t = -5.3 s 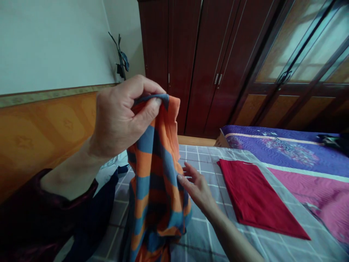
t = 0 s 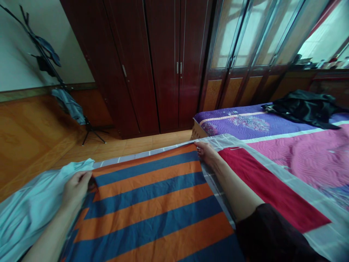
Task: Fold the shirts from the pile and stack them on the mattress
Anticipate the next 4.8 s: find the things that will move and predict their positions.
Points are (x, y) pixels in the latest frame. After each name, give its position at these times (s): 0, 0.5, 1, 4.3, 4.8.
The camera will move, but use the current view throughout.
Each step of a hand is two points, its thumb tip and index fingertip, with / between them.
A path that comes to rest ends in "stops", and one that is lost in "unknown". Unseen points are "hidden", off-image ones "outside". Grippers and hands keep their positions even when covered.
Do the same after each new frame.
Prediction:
orange and blue striped shirt: (155, 222) (154, 218) (152, 215) (154, 217) (154, 219)
left hand: (92, 172)/(92, 173) (90, 159)/(88, 159) (101, 168)/(101, 166) (106, 180)/(99, 183) (100, 173)/(97, 180)
right hand: (194, 142)/(196, 147) (202, 138)/(201, 139) (192, 150)/(191, 146) (190, 162)/(190, 156) (201, 160)/(201, 153)

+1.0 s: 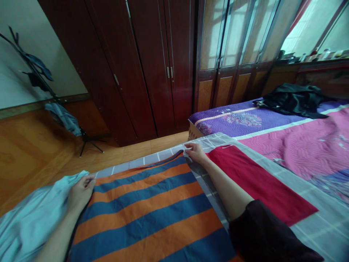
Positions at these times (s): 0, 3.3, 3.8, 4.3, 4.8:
orange and blue striped shirt: (150, 222) (152, 223) (153, 226) (161, 226) (163, 218)
left hand: (96, 179)/(96, 177) (101, 191)/(94, 194) (95, 184)/(92, 191) (104, 178)/(101, 181) (107, 174)/(104, 174)
right hand: (185, 152)/(183, 148) (184, 164)/(183, 158) (194, 161)/(194, 154) (180, 154)/(186, 153) (185, 149)/(187, 147)

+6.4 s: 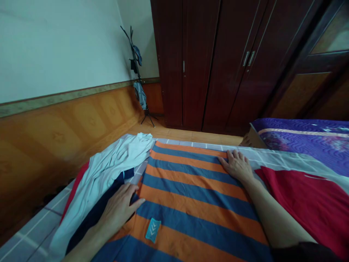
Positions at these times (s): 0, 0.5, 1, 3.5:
orange and blue striped shirt: (196, 215) (185, 205) (183, 203) (178, 220)
left hand: (142, 196)/(140, 191) (122, 198)/(118, 205) (121, 195)/(119, 202) outside
right hand: (220, 157)/(228, 151) (219, 158)/(226, 152) (220, 157)/(226, 151) (223, 215)/(217, 201)

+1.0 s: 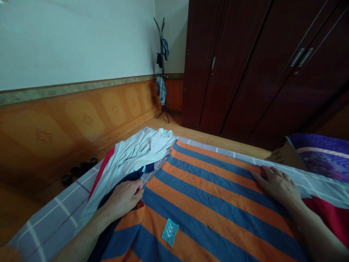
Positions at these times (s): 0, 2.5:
orange and blue striped shirt: (202, 213) (202, 234)
right hand: (252, 172)/(260, 166) (262, 247)/(253, 226)

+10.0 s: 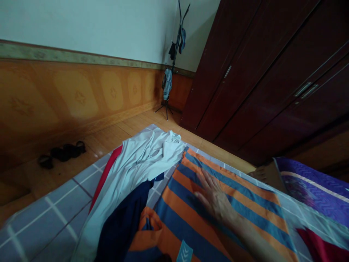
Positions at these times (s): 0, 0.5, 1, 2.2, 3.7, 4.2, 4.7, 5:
orange and blue striped shirt: (210, 222) (210, 222) (210, 222) (216, 245) (227, 252) (228, 253) stops
right hand: (197, 191)/(196, 173) (258, 258)/(248, 229) outside/(260, 236) outside (185, 238)/(172, 228) outside outside/(176, 255) outside/(176, 237)

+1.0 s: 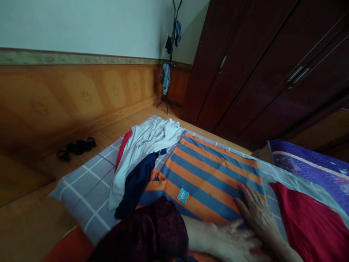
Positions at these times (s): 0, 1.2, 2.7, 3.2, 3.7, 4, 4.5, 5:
orange and blue striped shirt: (207, 191) (208, 198) (214, 197) (215, 197) (216, 195) (215, 196) (215, 195) (218, 196)
left hand: outside/(269, 261) (148, 187)/(146, 189) (164, 214)/(166, 208) (164, 207)/(173, 189) (157, 209)/(160, 199) (159, 179)/(165, 176) (167, 175)/(167, 175) (168, 200)/(165, 185)
right hand: (242, 201)/(240, 187) (158, 232)/(154, 202) (182, 179)/(174, 179) (178, 200)/(174, 203) (183, 194)/(177, 192) (183, 195)/(177, 183) (187, 197)/(182, 175) (184, 197)/(180, 177)

